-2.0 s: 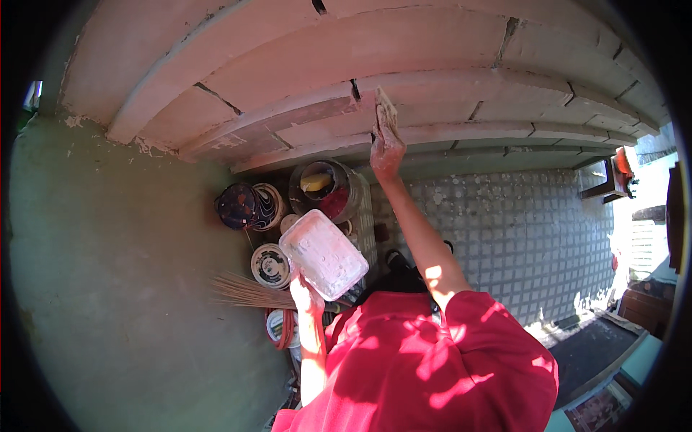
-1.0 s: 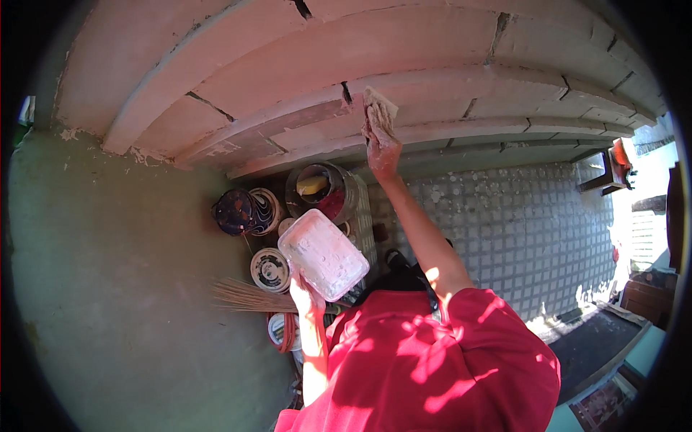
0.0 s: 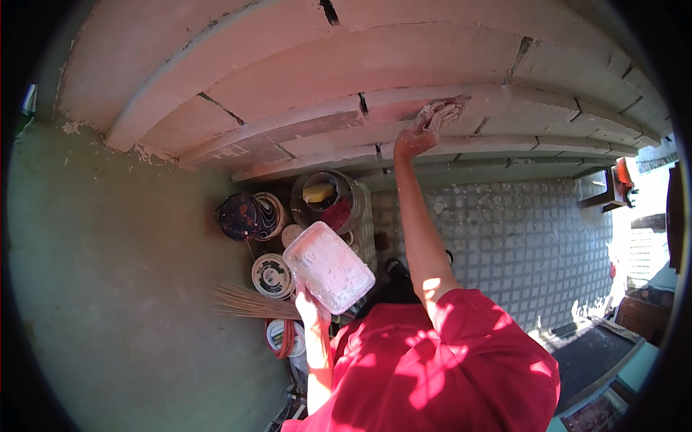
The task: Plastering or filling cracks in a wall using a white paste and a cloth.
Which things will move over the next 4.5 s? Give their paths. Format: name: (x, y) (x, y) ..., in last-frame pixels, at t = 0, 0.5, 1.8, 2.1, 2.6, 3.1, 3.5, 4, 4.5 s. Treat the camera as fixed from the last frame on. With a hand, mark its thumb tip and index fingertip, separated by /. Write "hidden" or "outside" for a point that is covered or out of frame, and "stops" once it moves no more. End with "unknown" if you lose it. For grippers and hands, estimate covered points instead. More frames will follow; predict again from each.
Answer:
rectangular plastic tub of plaster: (329, 268) (326, 263) (344, 257) (347, 253) (341, 253) (340, 254) (340, 253) (328, 259) (320, 266)
flat plaster-covered scraper: (444, 110) (390, 129) (432, 103) (434, 119) (503, 105) (450, 93) (414, 95) (458, 123) (402, 140)
left hand: (297, 278)/(305, 264) (293, 276)/(301, 261) (311, 265)/(320, 249) (313, 263)/(322, 246) (306, 263)/(315, 246) (306, 265)/(315, 249) (306, 261)/(316, 245) (295, 269)/(304, 255) (287, 276)/(296, 261)
right hand: (425, 113)/(439, 105) (392, 152)/(398, 136) (436, 129)/(421, 103) (440, 145)/(426, 120) (498, 120)/(501, 107) (447, 86)/(449, 80) (406, 81)/(411, 73) (456, 137)/(458, 126) (400, 160)/(408, 143)

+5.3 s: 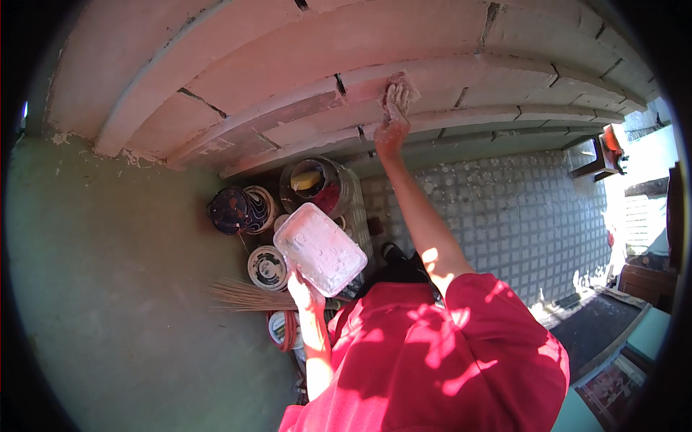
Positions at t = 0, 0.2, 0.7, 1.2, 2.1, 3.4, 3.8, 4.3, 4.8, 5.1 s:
rectangular plastic tub of plaster: (320, 249) (319, 250) (319, 252) (322, 248) (316, 251) (316, 248) (323, 240) (360, 207) (396, 208) (421, 203)
flat plaster-covered scraper: (398, 93) (373, 117) (385, 112) (374, 116) (378, 110) (401, 105) (378, 121) (393, 186) (411, 191) (429, 187)
left hand: (288, 264)/(296, 249) (288, 264)/(294, 249) (288, 268)/(293, 252) (290, 261)/(296, 245) (283, 264)/(291, 247) (286, 261)/(292, 245) (290, 251)/(300, 235) (327, 220)/(334, 203) (365, 217)/(363, 199) (393, 208)/(388, 190)
right hand: (390, 114)/(392, 89) (378, 137)/(374, 114) (389, 132)/(388, 114) (378, 136)/(374, 114) (369, 130)/(369, 113) (393, 128)/(392, 107) (379, 135)/(380, 118) (407, 202)/(402, 183) (426, 193)/(415, 178) (447, 186)/(435, 168)

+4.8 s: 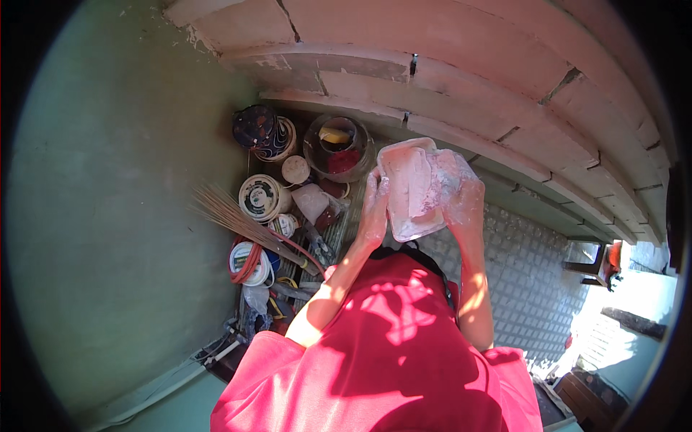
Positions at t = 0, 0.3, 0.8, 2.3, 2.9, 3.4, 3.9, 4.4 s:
rectangular plastic tub of plaster: (413, 189) (437, 196) (434, 199) (328, 174) (322, 171) (320, 170) (319, 172) (323, 177)
flat plaster-covered scraper: (435, 180) (451, 186) (456, 195) (441, 97) (420, 94) (422, 102) (430, 106) (454, 107)
left hand: (383, 182)/(387, 167) (412, 185)/(414, 170) (407, 189)/(409, 180) (297, 163)/(311, 158) (290, 163)/(302, 158) (290, 160)/(302, 155) (290, 161)/(303, 154) (292, 166)/(305, 159)
right hand: (447, 188)/(444, 171) (466, 194)/(464, 173) (463, 199)/(465, 181) (429, 114)/(441, 98) (411, 109)/(420, 95) (420, 118)/(427, 103) (416, 110)/(431, 99) (437, 113)/(448, 101)

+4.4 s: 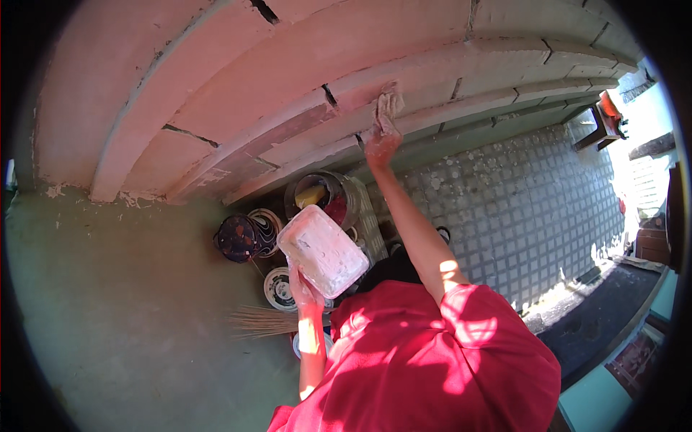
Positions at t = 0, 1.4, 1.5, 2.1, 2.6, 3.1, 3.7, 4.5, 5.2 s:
flat plaster-covered scraper: (388, 103) (403, 120) (385, 117) (397, 126) (341, 118) (349, 125) (362, 129) (407, 111) (405, 110)
left hand: (290, 263)/(296, 246) (288, 264)/(295, 250) (286, 265)/(292, 250) (286, 266)/(291, 250) (287, 269)/(291, 254) (287, 274)/(291, 260) (287, 273)/(291, 259) (290, 277)/(294, 263) (287, 272)/(292, 257)
right hand: (378, 121)/(379, 102) (401, 132)/(405, 132) (379, 124)/(381, 118) (391, 140)/(397, 123) (350, 145)/(347, 125) (356, 151)/(345, 131) (367, 151)/(360, 131) (415, 117)/(416, 107) (395, 120)/(404, 105)

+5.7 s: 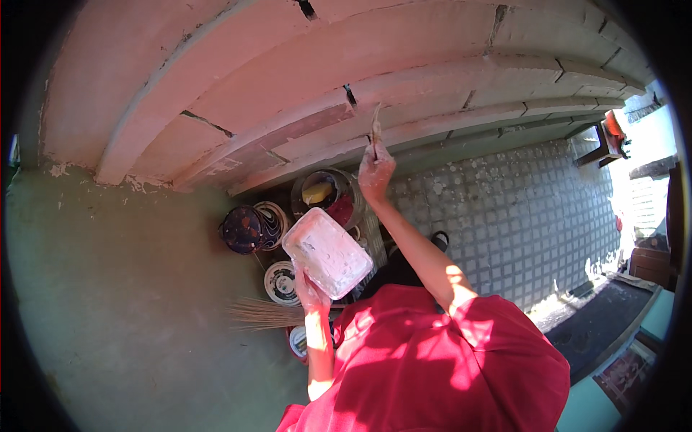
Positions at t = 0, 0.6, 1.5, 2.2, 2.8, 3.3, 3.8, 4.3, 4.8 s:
rectangular plastic tub of plaster: (327, 254) (327, 257) (329, 266) (326, 265) (326, 266) (328, 261) (330, 255) (333, 248) (336, 243)
flat plaster-covered scraper: (376, 126) (364, 127) (382, 112) (377, 129) (400, 116) (390, 113) (388, 112) (376, 122) (398, 96)
right hand: (369, 149)/(372, 129) (379, 151)/(372, 133) (380, 131)/(380, 107) (379, 153)/(375, 132) (392, 143)/(390, 123) (389, 139)/(388, 118) (393, 139)/(390, 115) (381, 144)/(378, 123) (409, 123)/(404, 110)

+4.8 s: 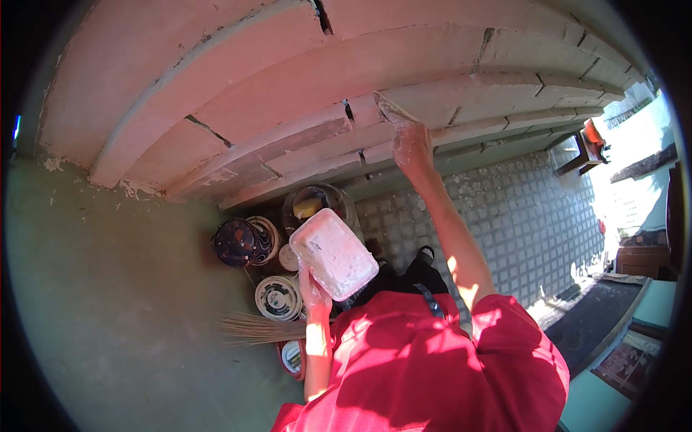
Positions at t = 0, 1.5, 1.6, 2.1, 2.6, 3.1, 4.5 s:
flat plaster-covered scraper: (394, 111) (416, 100) (402, 103) (397, 116) (432, 113) (431, 112) (418, 108)
right hand: (404, 136)/(399, 124) (404, 123)/(411, 104) (388, 124)/(395, 102) (413, 130)/(409, 124) (427, 135)/(428, 121) (441, 125)/(440, 116) (411, 127)/(414, 117)

